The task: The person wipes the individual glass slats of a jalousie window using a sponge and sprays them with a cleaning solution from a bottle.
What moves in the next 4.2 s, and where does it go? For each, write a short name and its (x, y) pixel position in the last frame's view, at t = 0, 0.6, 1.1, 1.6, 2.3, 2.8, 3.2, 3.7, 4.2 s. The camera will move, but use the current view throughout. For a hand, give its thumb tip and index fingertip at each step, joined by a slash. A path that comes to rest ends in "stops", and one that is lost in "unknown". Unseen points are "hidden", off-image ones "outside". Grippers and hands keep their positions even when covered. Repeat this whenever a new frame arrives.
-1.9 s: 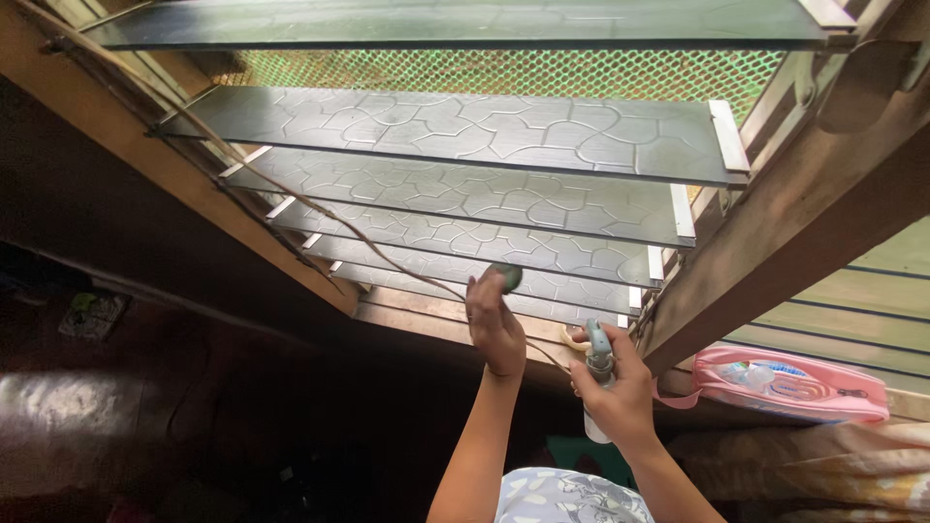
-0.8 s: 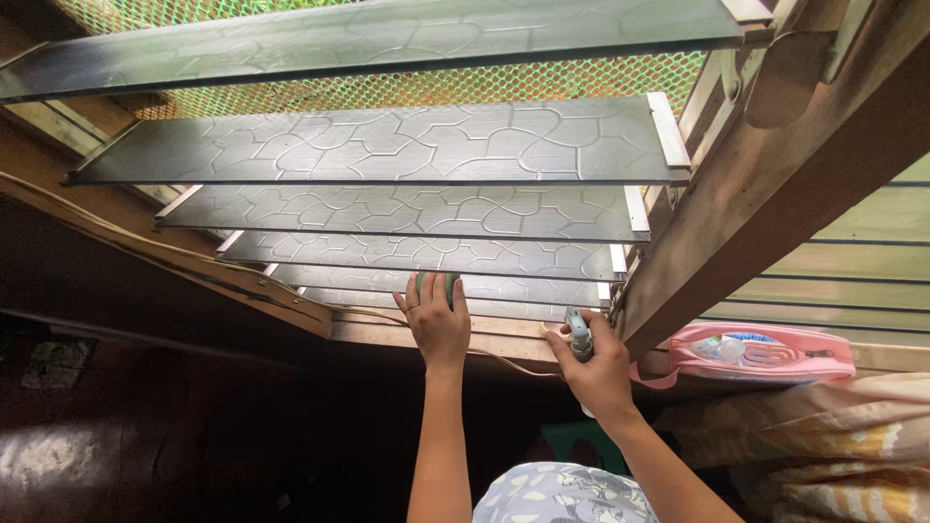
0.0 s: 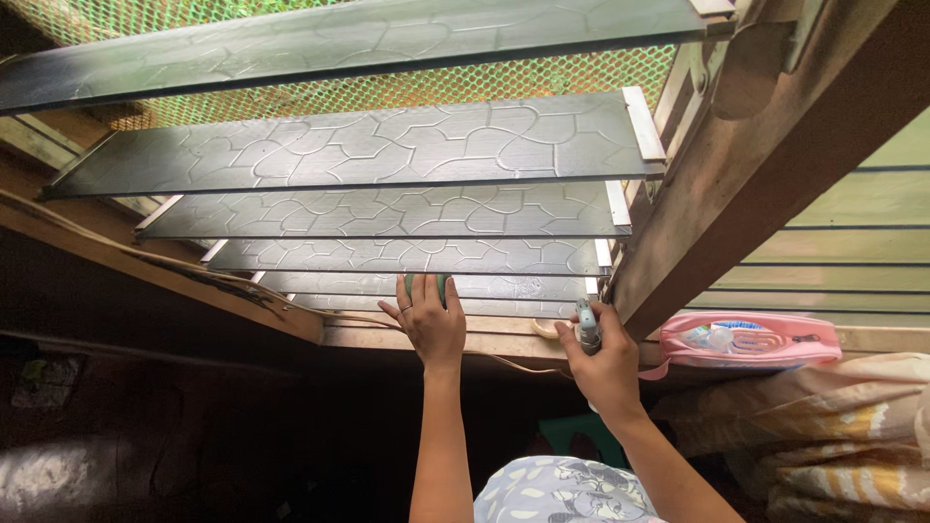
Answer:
spray bottle with grey-blue nozzle: (589, 338) (604, 347) (584, 354) (595, 354) (566, 344) (608, 349) (601, 355) (563, 349) (534, 348)
left hand: (451, 283)/(435, 276) (589, 295)/(587, 278) (396, 275)/(393, 275) (582, 291)/(579, 295) (406, 283)/(407, 287) (583, 283)/(583, 282) (581, 269)/(585, 270) (458, 275)/(457, 280) (377, 273)/(367, 278)
right hand: (560, 325)/(581, 311) (584, 337)/(599, 321) (563, 344)/(576, 326) (580, 348)/(592, 328) (550, 339)/(556, 320) (591, 342)/(602, 321) (584, 349)/(595, 326) (539, 344)/(547, 323) (501, 349)/(511, 332)

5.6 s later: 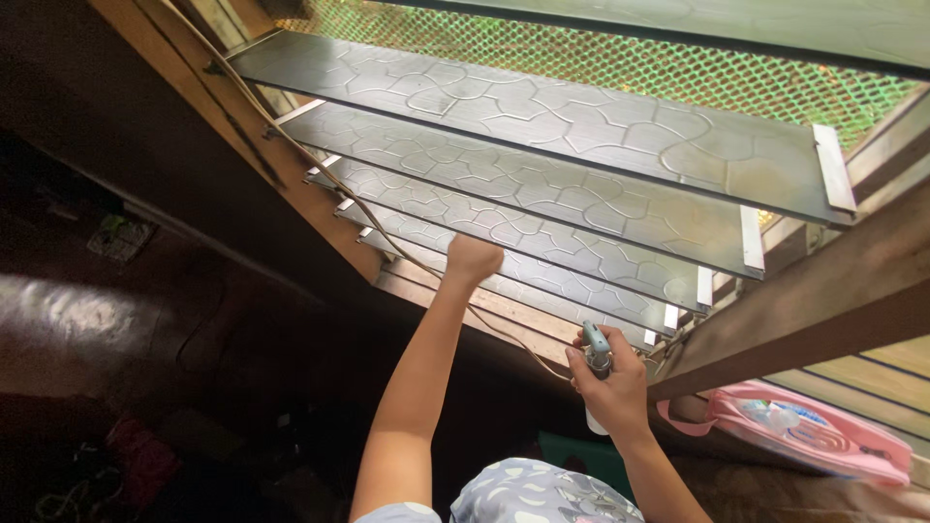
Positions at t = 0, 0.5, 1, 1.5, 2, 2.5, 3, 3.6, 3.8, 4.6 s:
spray bottle with grey-blue nozzle: (599, 365) (611, 362) (577, 355) (558, 367) (570, 362) (587, 367) (594, 366) (605, 365) stops
left hand: (489, 247)/(487, 248) (391, 196)/(386, 178) (414, 219)/(412, 226) (356, 226)/(356, 214) (455, 235)/(446, 246) (385, 200)/(378, 180) (504, 244)/(507, 240) (633, 303)/(632, 305) (511, 261)/(508, 266) (469, 241)/(469, 239)
right hand: (569, 351)/(578, 337) (583, 350)/(594, 334) (545, 346)/(555, 331) (527, 358)/(537, 339) (540, 354)/(550, 336) (556, 355)/(566, 343) (565, 353)/(576, 337) (579, 342)/(595, 330) (578, 341)/(593, 329) (581, 351)/(596, 334)

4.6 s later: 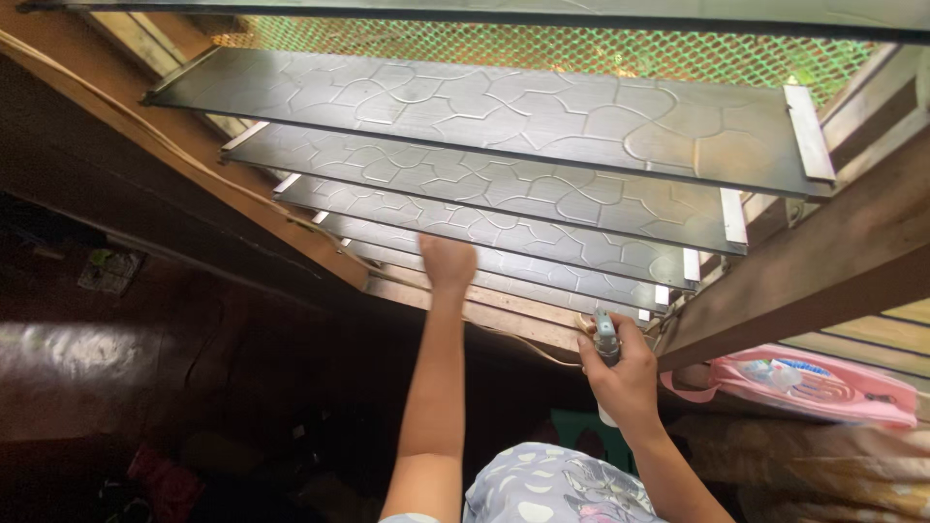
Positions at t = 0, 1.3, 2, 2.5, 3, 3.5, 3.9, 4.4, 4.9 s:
green sponge: hidden hidden (499, 279) (549, 287) (555, 294) hidden hidden hidden hidden
spray bottle with grey-blue nozzle: (607, 350) (638, 360) (612, 363) (602, 357) (620, 360) (641, 356) (627, 358) stops
left hand: (461, 238)/(461, 236) (510, 257)/(507, 263) (510, 299)/(510, 281) (573, 301)/(562, 281) (561, 309)/(555, 282) (640, 328)/(638, 301) (526, 282)/(521, 283) (600, 298)/(601, 297) (520, 266)/(520, 268)
right hand: (582, 340)/(597, 321) (614, 345)/(632, 326) (590, 353)/(601, 342) (584, 348)/(598, 333) (595, 344)/(616, 343) (619, 343)/(642, 340) (603, 347)/(628, 338) (610, 352)/(632, 344) (612, 355)/(632, 344)

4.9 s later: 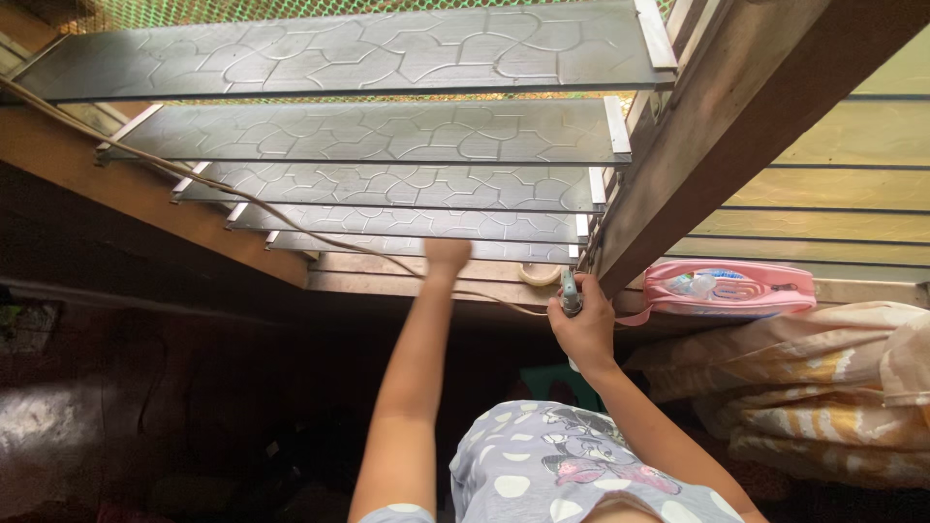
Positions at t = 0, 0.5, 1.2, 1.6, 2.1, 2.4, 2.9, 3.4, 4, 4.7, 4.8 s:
spray bottle with grey-blue nozzle: (571, 302) (566, 303) (562, 298) (570, 300) (569, 301) (568, 301) (499, 316) (485, 326) (474, 313) (469, 300) (467, 304)
left hand: (460, 237)/(460, 239) (519, 247)/(517, 250) (360, 236)/(351, 230) (478, 236)/(478, 238) (537, 237)/(536, 237) (407, 234)/(406, 234) (455, 240)/(454, 245) (370, 238)/(371, 232) (342, 223)/(340, 212) (314, 234)/(315, 229) (301, 226)/(301, 221)
right hand: (553, 300)/(568, 285) (550, 298)/(562, 283) (547, 294)/(555, 279) (556, 296)/(566, 280) (554, 296)/(564, 281) (552, 296)/(561, 282) (477, 317)/(481, 305) (464, 330)/(465, 316) (454, 315)/(456, 302) (450, 303)/(452, 289) (447, 307)/(449, 293)

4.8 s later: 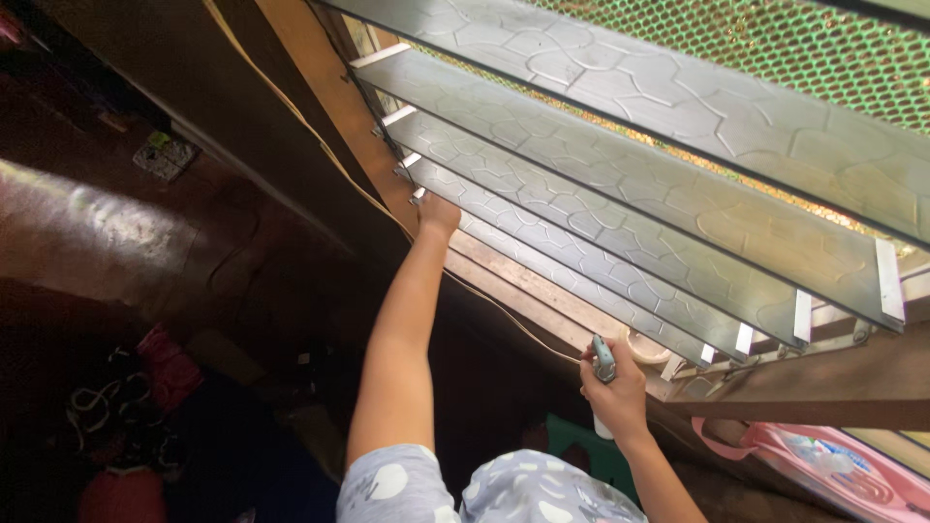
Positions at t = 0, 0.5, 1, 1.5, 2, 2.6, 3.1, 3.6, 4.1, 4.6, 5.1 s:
green sponge: hidden hidden hidden (474, 228) (512, 254) hidden hidden hidden hidden hidden hidden
spray bottle with grey-blue nozzle: (604, 370) (598, 377) (610, 385) (576, 348) (549, 317) (593, 342) (598, 351) (618, 364) (620, 365) (614, 372) (647, 402)
left hand: (453, 200)/(453, 195) (455, 188)/(453, 179) (424, 206)/(420, 205) (482, 234)/(472, 229) (522, 260)/(514, 246) (590, 302)/(585, 300) (482, 236)/(475, 245) (556, 255)/(553, 249) (555, 272)/(553, 270) (450, 208)/(449, 198) (629, 362)/(626, 355)
right hand: (583, 361)/(590, 349) (578, 369)/(584, 355) (589, 375)/(597, 362) (545, 342)/(560, 328) (523, 307)/(542, 301) (569, 330)/(593, 319) (578, 339)/(591, 328) (596, 350)/(612, 339) (601, 349)/(616, 341) (595, 358)/(609, 348) (633, 390)/(655, 377)

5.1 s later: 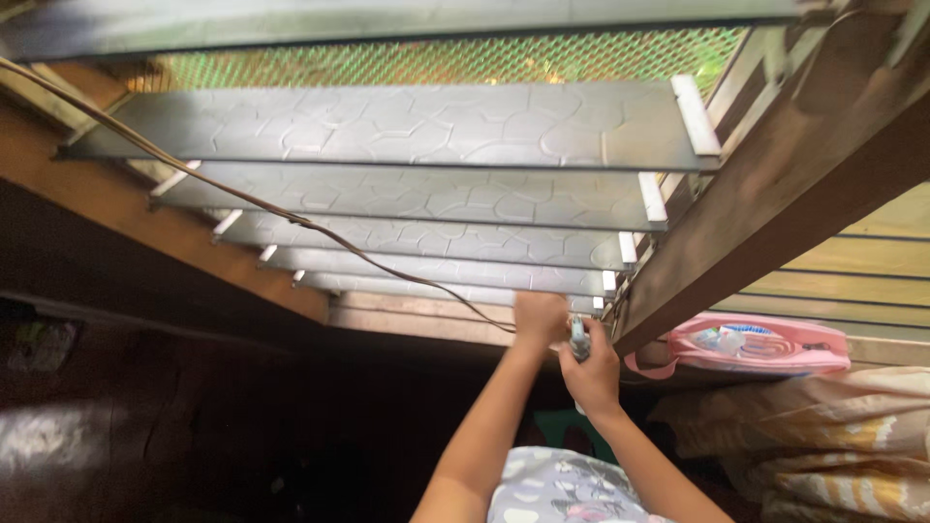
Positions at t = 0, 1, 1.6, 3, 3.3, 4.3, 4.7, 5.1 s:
spray bottle with grey-blue nozzle: (580, 347) (563, 360) (579, 358) (584, 366) (574, 373) (596, 370) (584, 367) (583, 373)
left hand: (562, 315)/(557, 310) (395, 289)/(390, 296) (576, 319)/(571, 312) (574, 338)/(576, 318) (488, 309)/(483, 315) (611, 331)/(610, 312) (447, 303)/(446, 299) (345, 286)/(337, 273)
right hand: (565, 343)/(577, 321) (549, 358)/(551, 337) (560, 354)/(565, 329) (568, 364)/(579, 336) (558, 371)/(565, 345) (575, 365)/(581, 344) (564, 363)/(568, 343) (564, 368)/(570, 350)

